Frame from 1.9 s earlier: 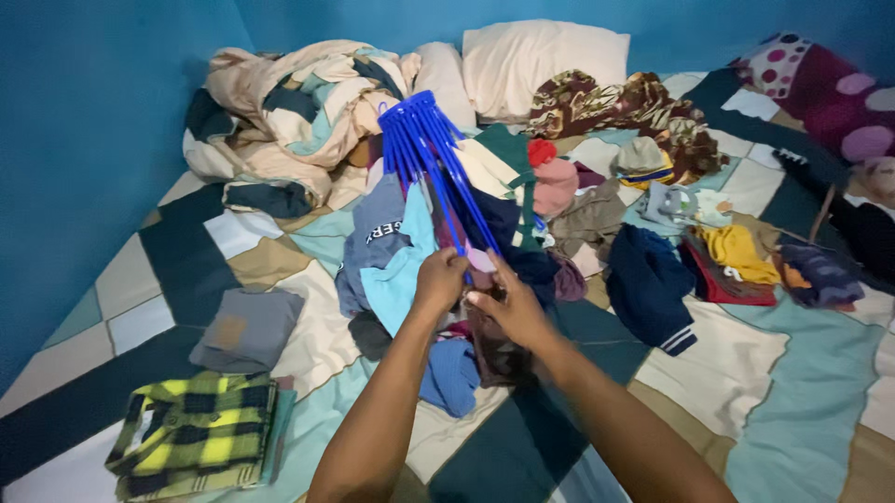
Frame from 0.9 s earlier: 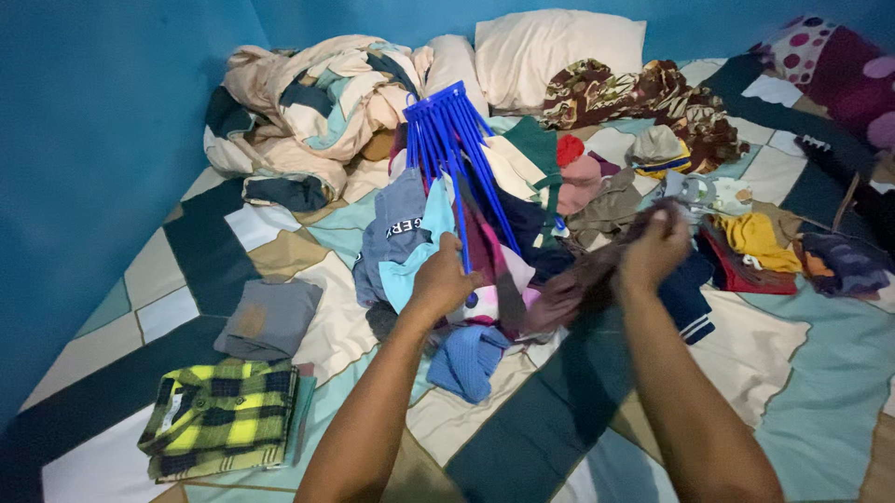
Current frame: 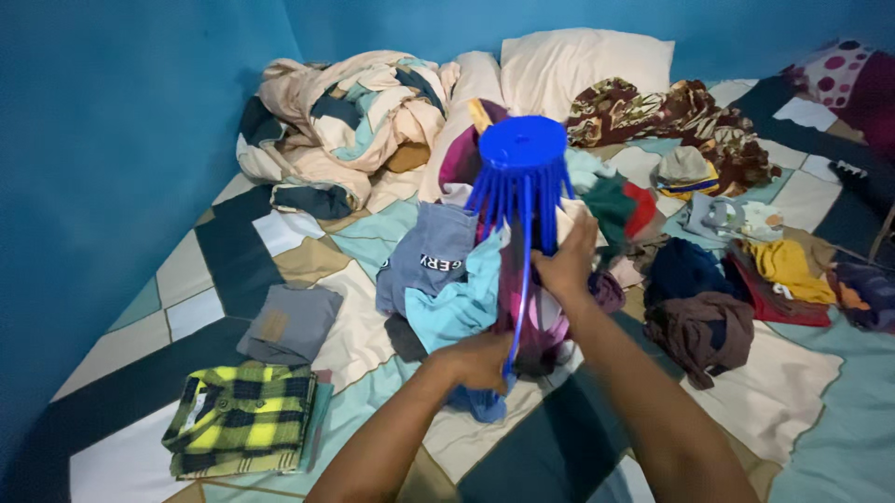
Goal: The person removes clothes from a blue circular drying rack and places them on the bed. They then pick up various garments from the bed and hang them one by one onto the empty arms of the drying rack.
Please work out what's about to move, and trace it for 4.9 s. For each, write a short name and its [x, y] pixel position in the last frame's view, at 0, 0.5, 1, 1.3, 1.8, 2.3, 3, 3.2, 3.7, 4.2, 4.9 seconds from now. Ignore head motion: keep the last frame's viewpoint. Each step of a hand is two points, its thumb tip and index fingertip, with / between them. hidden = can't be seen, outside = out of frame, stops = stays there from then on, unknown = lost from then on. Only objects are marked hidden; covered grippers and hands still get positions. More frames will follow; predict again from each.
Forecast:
blue circular drying rack with clothes: [520, 189] [508, 208] [521, 218] [533, 197] [562, 99] [529, 283] [531, 295] [530, 293] [551, 275] [536, 276] [539, 266]
maroon polka-dot pillowcase: [538, 321] [538, 321] [538, 321] [528, 352] [538, 285] [546, 163] [561, 200] [559, 203] [638, 204] [639, 199] [620, 250]
left hand: [503, 396]/[509, 356] [453, 238]/[446, 247] [502, 202]/[500, 190] [512, 222]/[504, 184] [512, 150]/[509, 95] [516, 274]/[490, 299] [532, 299]/[522, 296] [530, 313]/[527, 280] [564, 298]/[551, 278] [597, 263]/[586, 249] [591, 269]/[583, 256]
right hand: [534, 249]/[589, 211] [542, 270]/[560, 240] [584, 209]/[564, 245] [540, 187]/[531, 202] [566, 133]/[604, 87] [562, 287]/[549, 294] [542, 255]/[551, 254] [552, 254]/[550, 256] [705, 252]/[690, 237] [690, 227]/[712, 204] [693, 210]/[724, 175]

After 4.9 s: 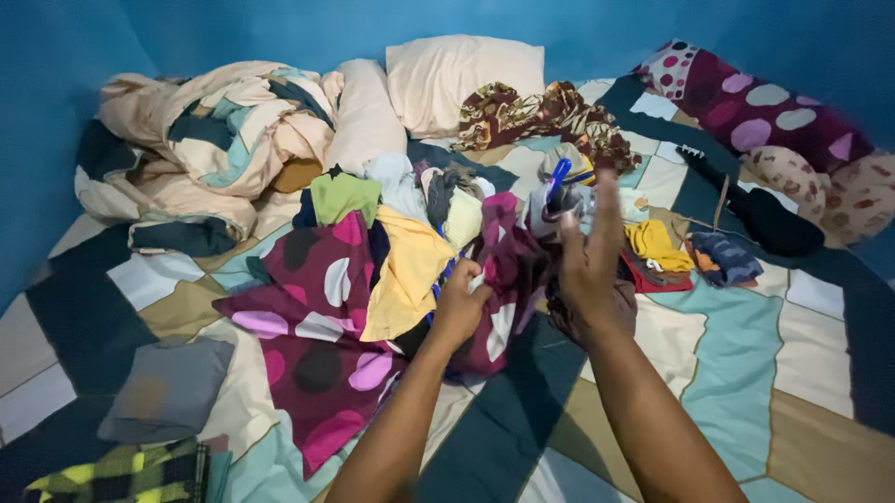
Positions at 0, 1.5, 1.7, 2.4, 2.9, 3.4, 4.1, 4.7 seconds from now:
blue circular drying rack with clothes: [436, 291] [405, 268] [405, 268] [448, 292] [445, 296] [447, 300] [445, 293] [434, 310]
maroon polka-dot pillowcase: [510, 265] [515, 243] [508, 248] [625, 249] [565, 247] [766, 235] [709, 310] [709, 310]
left hand: [489, 285]/[480, 272] [543, 164]/[547, 148] [512, 187]/[512, 163] [497, 277]/[497, 275] [506, 279]/[480, 246] [511, 286]/[503, 266] [464, 324]/[459, 310] [410, 310]/[399, 304]
right hand: [570, 221]/[592, 184] [496, 243]/[504, 229] [513, 231]/[512, 235] [805, 222]/[803, 199] [607, 213]/[612, 222] [885, 260]/[883, 266] [485, 299]/[504, 255] [460, 287]/[475, 274]

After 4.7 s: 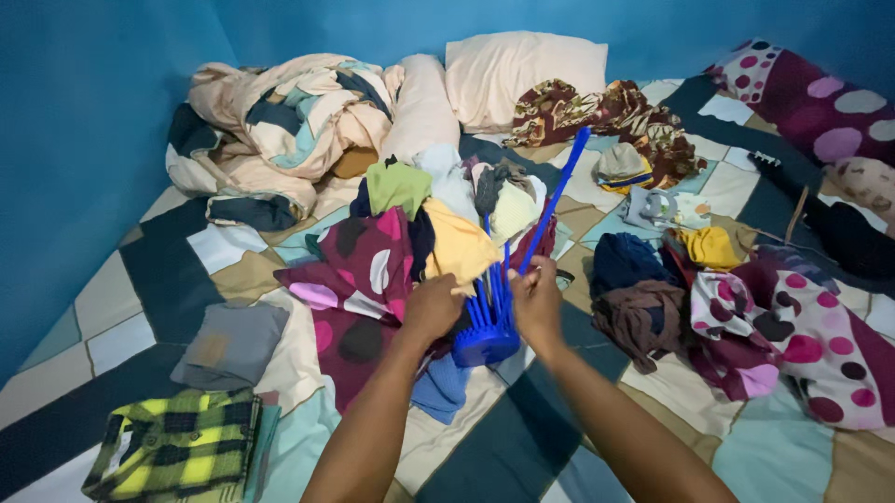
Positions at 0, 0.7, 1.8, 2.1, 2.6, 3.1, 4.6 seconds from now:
blue circular drying rack with clothes: [485, 296] [485, 285] [481, 282] [484, 284] [473, 251] [425, 220] [452, 219]
purple garment: hidden hidden hidden hidden hidden [463, 56] [537, 345]
olive-taupe garment: hidden hidden [542, 192] [548, 198] [541, 198] [600, 157] [609, 352]
left hand: [461, 295]/[450, 288] [489, 293]/[461, 266] [454, 263]/[391, 270] [462, 287]/[445, 280] [445, 265]/[435, 247] [444, 312]/[435, 289] [553, 297]/[542, 253]
right hand: [511, 277]/[527, 265] [503, 284]/[506, 273] [499, 277]/[510, 273] [481, 268]/[503, 282] [468, 265]/[479, 253] [459, 298]/[469, 272] [541, 233]/[539, 224]

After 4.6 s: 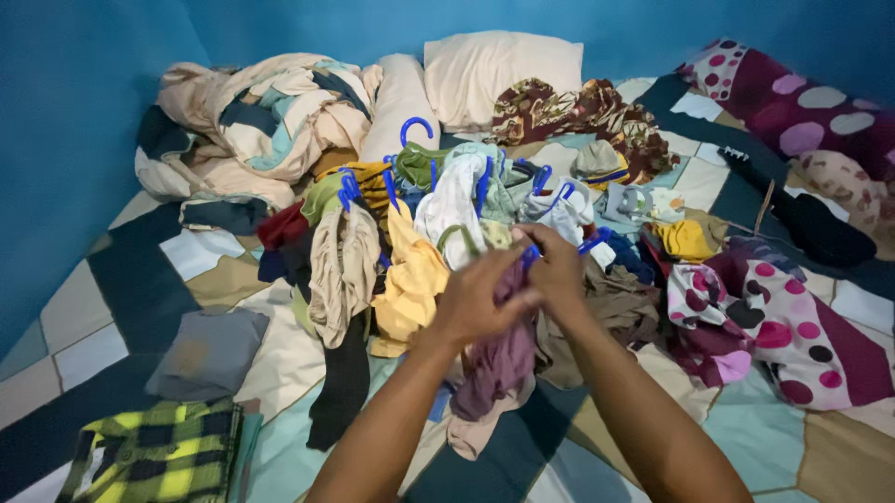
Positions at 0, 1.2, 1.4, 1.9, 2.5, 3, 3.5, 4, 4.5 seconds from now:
purple garment: [501, 342] [526, 322] [553, 309] [644, 268] [690, 335] [709, 345] stops
olive-taupe garment: [608, 314] [608, 314] [608, 314] [608, 314] [608, 314] [588, 330] [589, 328] [606, 354] [601, 368]
left hand: [528, 298]/[516, 255] [512, 239]/[521, 216] [509, 252]/[515, 215] [504, 268]/[497, 258] [481, 285]/[474, 281] [487, 272]/[472, 252] [504, 275]/[503, 270] [562, 320]/[564, 308] [602, 343]/[593, 334]
right hand: [516, 235]/[514, 227] [532, 239]/[513, 255] [531, 230]/[529, 223] [744, 187]/[737, 190] [709, 248]/[734, 239] [528, 319]/[530, 330] [655, 269]/[642, 278] [640, 295]/[635, 290] [594, 373]/[592, 371]

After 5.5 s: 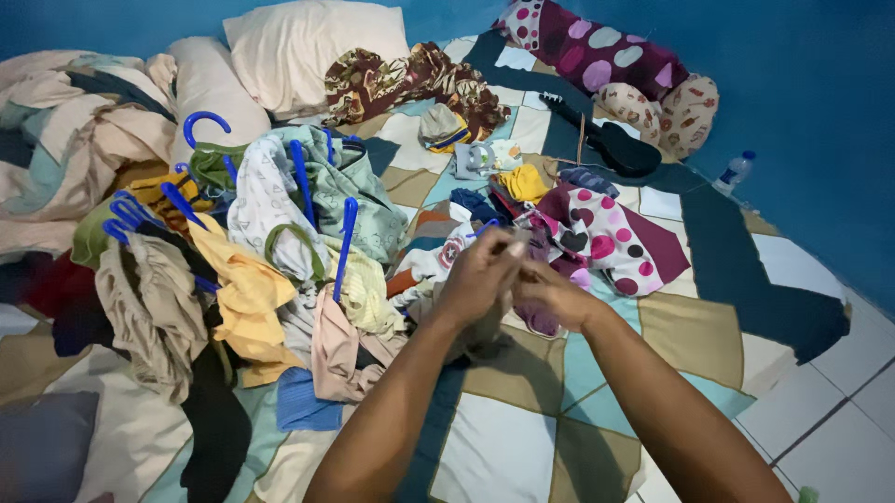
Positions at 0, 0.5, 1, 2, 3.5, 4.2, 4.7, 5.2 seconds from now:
olive-taupe garment: [489, 300] [548, 287] [536, 315] [611, 321] stops
white garment: [335, 297] [335, 297] [335, 297] [335, 297] [494, 296] [526, 287] [535, 279] [527, 266]
left hand: [510, 248]/[511, 252] [461, 306]/[450, 304] [516, 261]/[525, 266] [451, 285]/[450, 281] [463, 282]/[456, 267] [483, 257]/[482, 257] [455, 277]/[459, 268] [446, 251]/[450, 238]
right hand: [515, 289]/[500, 273] [626, 199]/[613, 195] [521, 276]/[521, 234] [503, 283]/[506, 288] [482, 268]/[475, 268] [493, 272]/[491, 256] [535, 234]/[530, 233] [534, 237]/[533, 233]

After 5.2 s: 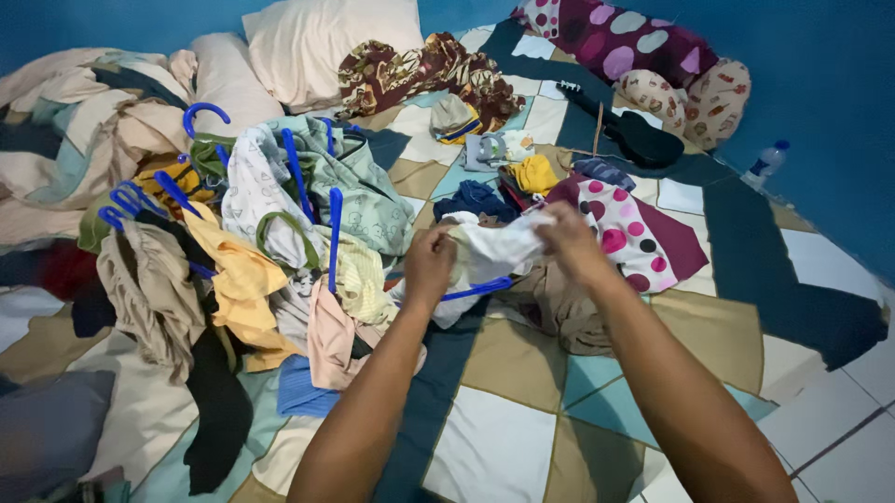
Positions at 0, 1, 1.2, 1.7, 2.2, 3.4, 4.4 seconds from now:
blue circular drying rack with clothes: [259, 226] [256, 229] [261, 228] [258, 225] [256, 230] [258, 233] [257, 271]
white garment: [492, 251] [563, 294] [552, 299] [574, 282] [560, 292] stops
white and orange printed garment: [442, 240] [442, 240] [442, 240] [442, 240] [463, 269] [561, 241] [585, 263]
left hand: [447, 241]/[452, 228] [470, 266]/[463, 267] [463, 252]/[458, 253] [463, 252]/[463, 247] [450, 280]/[445, 254] [434, 271]/[429, 251] [319, 319]/[309, 320]
right hand: [537, 228]/[537, 224] [616, 219]/[620, 214] [559, 244]/[562, 225] [599, 211]/[594, 201] [494, 266]/[491, 256] [622, 181]/[623, 175] [464, 248]/[472, 239]

